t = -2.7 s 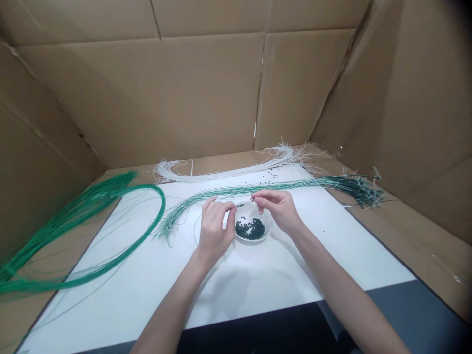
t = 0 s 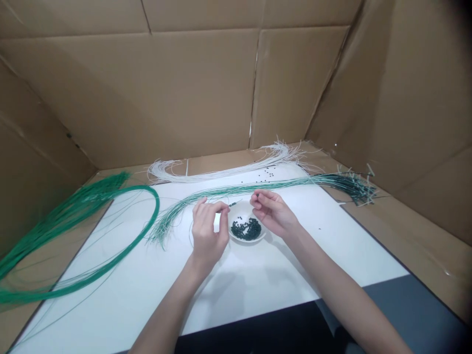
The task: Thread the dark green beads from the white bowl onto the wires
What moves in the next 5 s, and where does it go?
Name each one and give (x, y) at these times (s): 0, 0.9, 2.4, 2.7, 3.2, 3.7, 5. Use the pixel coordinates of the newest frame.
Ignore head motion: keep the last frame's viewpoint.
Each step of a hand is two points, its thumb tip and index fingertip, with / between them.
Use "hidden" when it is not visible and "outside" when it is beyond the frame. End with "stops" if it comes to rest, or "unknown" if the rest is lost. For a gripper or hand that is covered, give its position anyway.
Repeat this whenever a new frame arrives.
right hand: (257, 198)/(257, 192) (255, 201)/(255, 194) (251, 203)/(250, 198) (250, 200)/(249, 201) (252, 199)/(247, 199) (249, 202)/(247, 200) (249, 202)/(247, 198)

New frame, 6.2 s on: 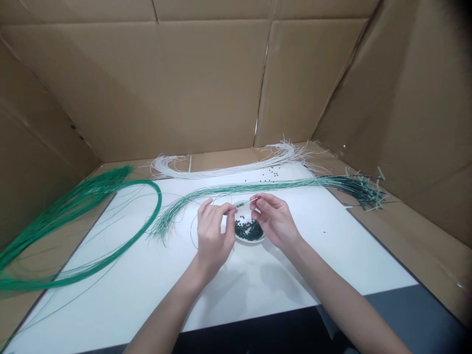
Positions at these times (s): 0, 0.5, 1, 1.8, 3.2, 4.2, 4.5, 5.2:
thin green wire with beads: (239, 206) (235, 203) (228, 198) (229, 201) hidden (238, 204) stops
left hand: (231, 214)/(236, 213) (227, 211)/(232, 211) (223, 207)/(227, 206) (224, 206)/(227, 208) unknown
right hand: (257, 201)/(257, 197) (258, 196)/(256, 194) (266, 189)/(264, 190) (248, 234)/(242, 232) (255, 201)/(251, 197) (258, 200)/(249, 196) stops

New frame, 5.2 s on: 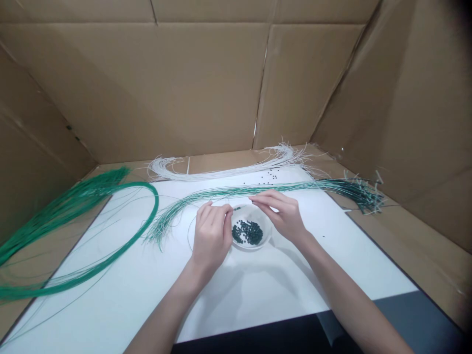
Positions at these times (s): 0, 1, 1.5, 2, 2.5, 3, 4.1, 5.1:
dark green bead: (251, 202) (250, 204) (252, 207) (252, 209) (253, 209) (246, 214) hidden hidden
left hand: (228, 215)/(235, 214) (227, 215)/(233, 213) (230, 217)/(236, 216) (232, 219)/(239, 218) (233, 220)/(240, 219) (234, 220)/(240, 218) (226, 215)/(222, 189) (223, 212)/(225, 216)
right hand: (259, 203)/(248, 201) (257, 206)/(247, 204) (254, 209)/(251, 207) (254, 210)/(253, 209) (255, 210)/(255, 210) (248, 217)/(247, 216) (253, 211)/(255, 213) (257, 202)/(258, 204)

